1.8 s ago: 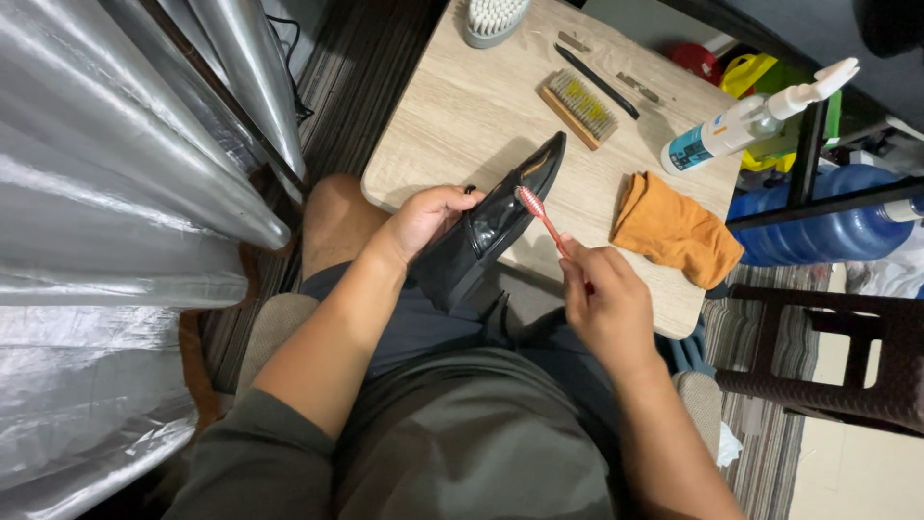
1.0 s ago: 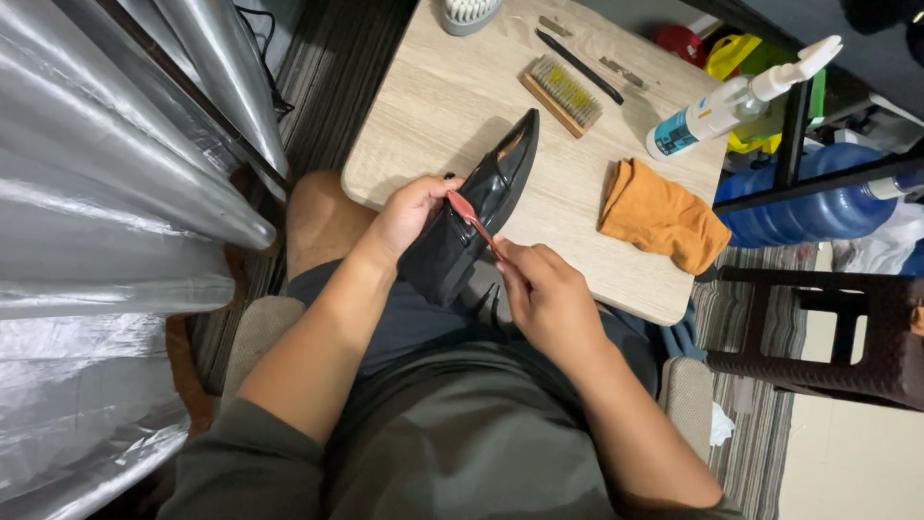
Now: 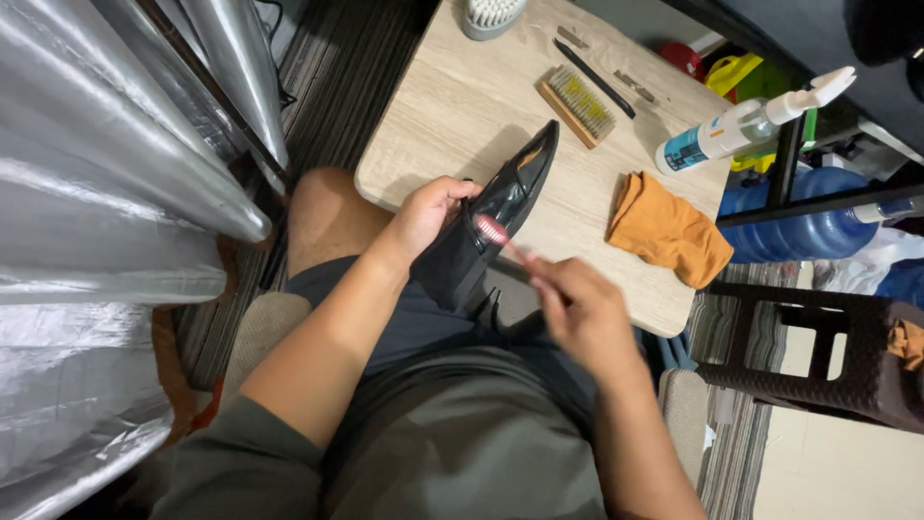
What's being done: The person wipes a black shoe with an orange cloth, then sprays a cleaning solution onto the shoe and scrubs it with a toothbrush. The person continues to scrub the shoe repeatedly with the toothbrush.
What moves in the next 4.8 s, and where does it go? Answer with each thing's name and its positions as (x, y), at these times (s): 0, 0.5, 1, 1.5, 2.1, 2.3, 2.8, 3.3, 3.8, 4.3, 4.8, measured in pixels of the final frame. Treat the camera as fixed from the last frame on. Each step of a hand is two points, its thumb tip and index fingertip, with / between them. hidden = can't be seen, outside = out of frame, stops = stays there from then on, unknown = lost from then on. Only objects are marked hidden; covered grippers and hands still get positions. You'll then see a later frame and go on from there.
red toothbrush: (524, 259) (555, 232) (535, 252) (517, 268) (551, 243) (538, 257) (555, 239) (545, 247) (510, 264) (507, 259) (523, 252)
right hand: (531, 280)/(523, 267) (568, 258)/(564, 242) (541, 278)/(537, 263) (536, 288)/(527, 273) (561, 272)/(559, 254) (545, 281)/(541, 263) (562, 266)/(561, 246) (555, 273)/(552, 254) (519, 289)/(515, 270) (518, 281)/(514, 264) (535, 276)/(531, 256)

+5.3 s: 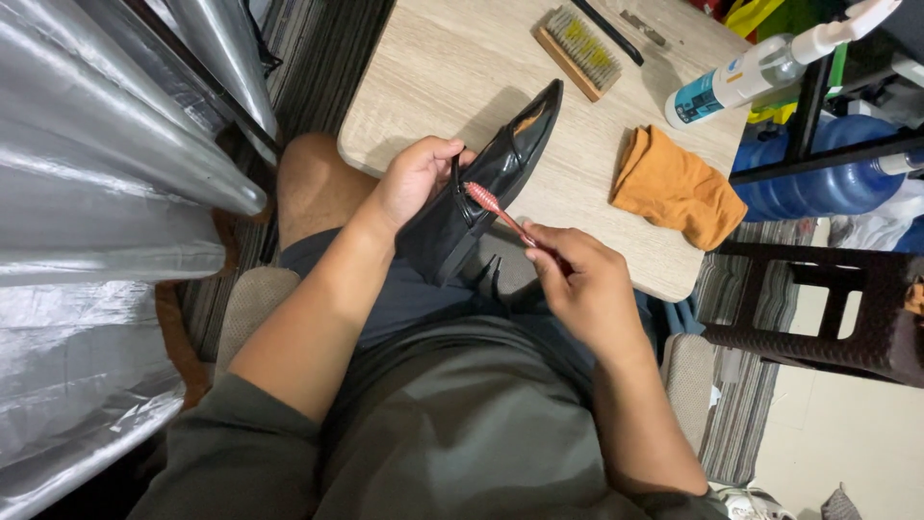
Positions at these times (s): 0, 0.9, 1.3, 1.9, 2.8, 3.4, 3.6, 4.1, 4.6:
red toothbrush: (515, 225) (508, 227) (506, 232) (510, 222) (499, 239) (523, 213) (530, 210) stops
left hand: (452, 148)/(478, 161) (446, 143)/(473, 158) (447, 144)/(473, 160) (447, 141)/(468, 162) (441, 133)/(460, 160) stops
right hand: (525, 249)/(524, 229) (518, 246)/(514, 224) (518, 252)/(513, 230) (523, 243)/(518, 223) (508, 255)/(502, 237) (532, 236)/(528, 220) (539, 232)/(538, 215) stops

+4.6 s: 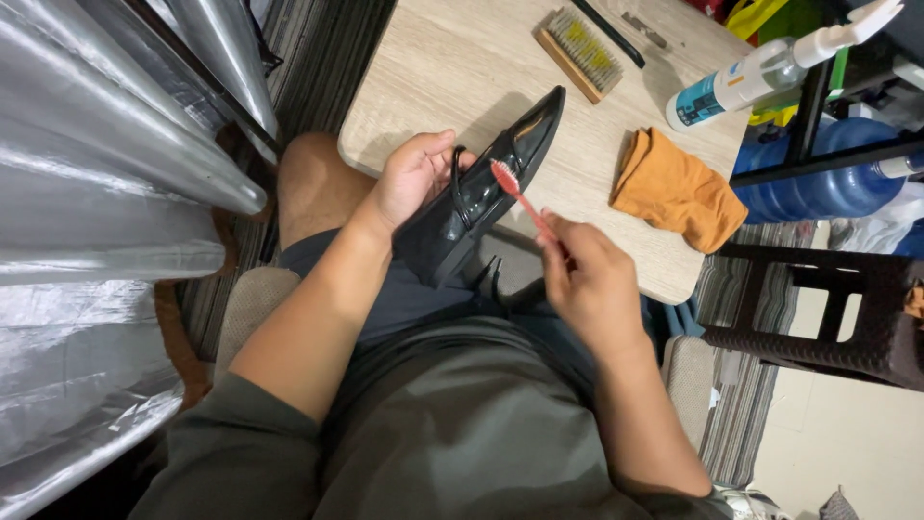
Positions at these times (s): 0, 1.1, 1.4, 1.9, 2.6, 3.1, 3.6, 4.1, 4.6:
black leather shoe: (481, 188) (486, 164) (478, 157) (481, 138) (478, 146) (465, 145) (483, 146) (482, 149) (487, 161)
red toothbrush: (531, 212) (581, 187) (581, 187) (581, 187) (581, 187) (581, 187) (581, 187) (578, 184) (529, 220)
clear spray bottle with blue label: (749, 79) (749, 79) (762, 79) (557, 311) (504, 330) (704, 119) (761, 88) stops
left hand: (446, 134)/(477, 159) (433, 111)/(470, 144) (433, 116)/(480, 143) (440, 115)/(475, 131) (437, 107)/(479, 133) (425, 107)/(465, 130) (449, 108)/(484, 141) (450, 109)/(482, 131) (482, 122)/(481, 155)
right hand: (540, 238)/(539, 221) (792, 90)/(905, 78) (755, 72)/(834, 32) (583, 318)/(562, 224) (503, 298)/(474, 251) (716, 102)/(805, 37) (781, 91)/(887, 81) (592, 205)/(584, 179) (551, 240)/(530, 237)

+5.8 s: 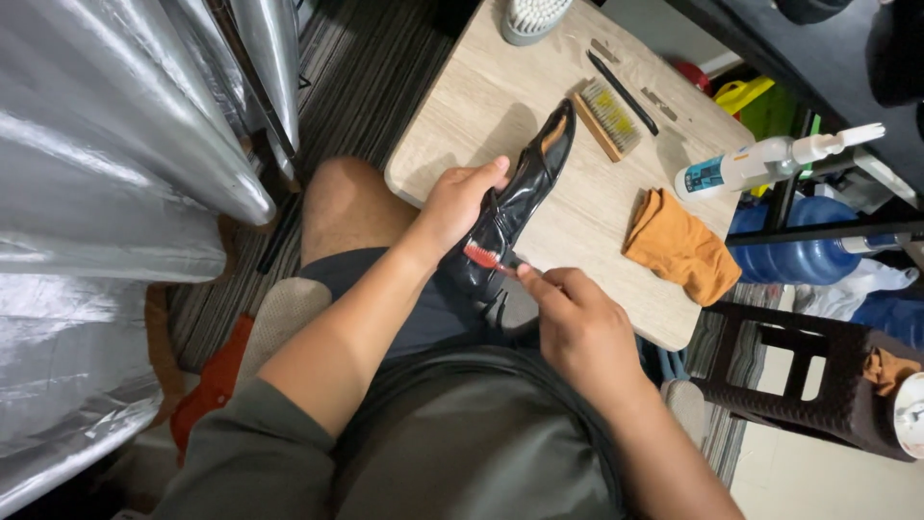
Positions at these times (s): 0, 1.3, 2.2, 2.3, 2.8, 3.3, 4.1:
black leather shoe: (508, 209) (509, 214) (512, 218) (510, 215) (524, 223) (541, 210) (528, 219)
red toothbrush: (520, 274) (539, 250) (550, 248) (584, 218) (580, 231) (607, 216) (549, 264)
left hand: (511, 161)/(513, 186) (500, 155)/(510, 185) (513, 166)/(515, 193) (518, 169)/(521, 194) (516, 204)/(516, 223) (528, 222)/(537, 230) (521, 212)/(533, 215)
right hand: (549, 299)/(525, 278) (570, 284)/(543, 256) (573, 282)/(555, 257) (602, 243)/(587, 232) (598, 261)/(581, 241) (621, 242)/(611, 231) (543, 290)/(549, 273)

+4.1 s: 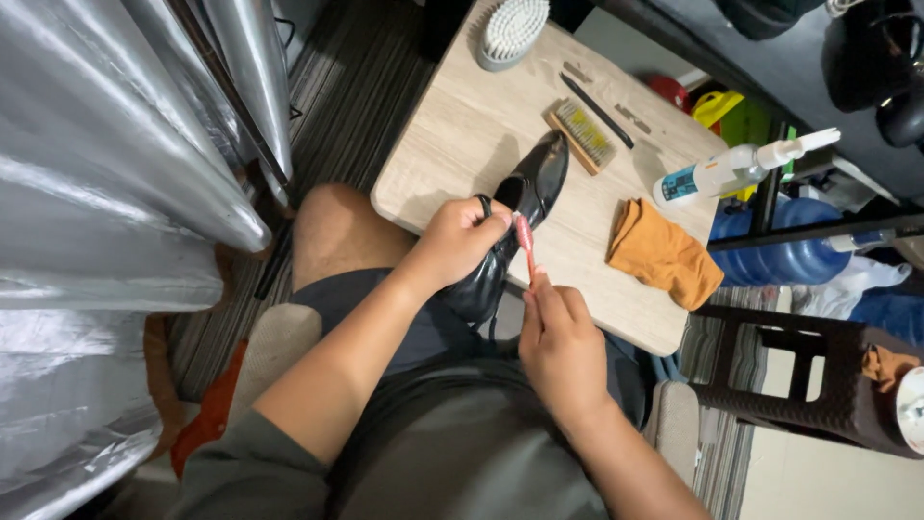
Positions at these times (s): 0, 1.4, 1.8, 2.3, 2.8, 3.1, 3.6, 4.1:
black leather shoe: (511, 227) (489, 224) stops
red toothbrush: (533, 269) (516, 275) (512, 271) (511, 259) (535, 250) (498, 276) (513, 268) (524, 252)
left hand: (504, 220)/(516, 223) (483, 199)/(481, 210) (480, 200)/(475, 212) (483, 203)/(480, 214) (489, 204)/(485, 216) (486, 202)/(480, 217) (479, 197)/(474, 208) (489, 198)/(478, 212)
right hand: (528, 295)/(533, 277) (527, 295)/(516, 278) (523, 296)/(509, 279) (522, 283)/(513, 274) (542, 266)/(541, 252) (509, 298)/(507, 281) (523, 291)/(519, 278) (533, 270)/(535, 261)

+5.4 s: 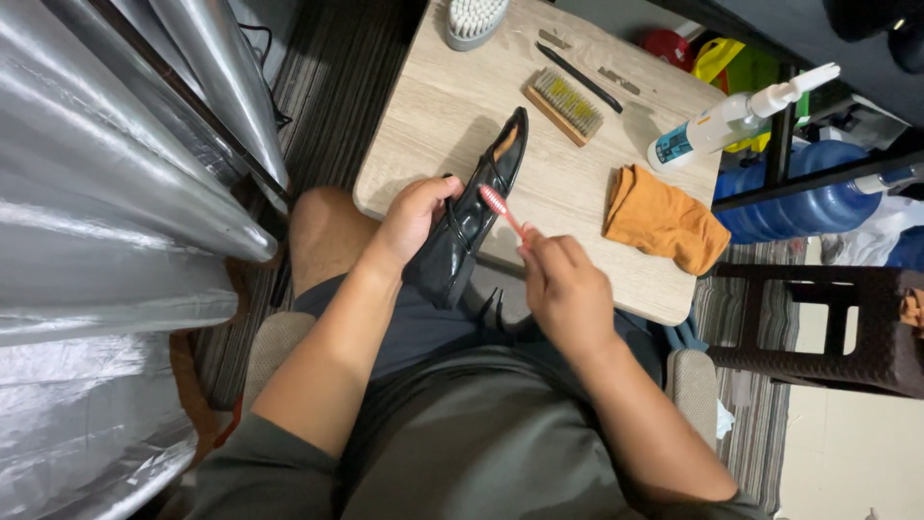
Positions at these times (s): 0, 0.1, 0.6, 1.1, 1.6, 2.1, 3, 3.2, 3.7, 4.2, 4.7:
red toothbrush: (517, 228) (495, 249) (500, 243) (491, 249) (507, 229) (502, 233) (505, 228) (506, 226) (519, 217) (503, 233) (494, 231)
right hand: (524, 249)/(528, 241) (503, 271)/(505, 258) (512, 265)/(510, 253) (498, 268)/(497, 256) (517, 247)/(518, 233) (510, 249)/(511, 237) (509, 244)/(512, 235) (510, 242)/(513, 233) (525, 235)/(525, 224) (509, 249)/(510, 238) (504, 251)/(503, 239)

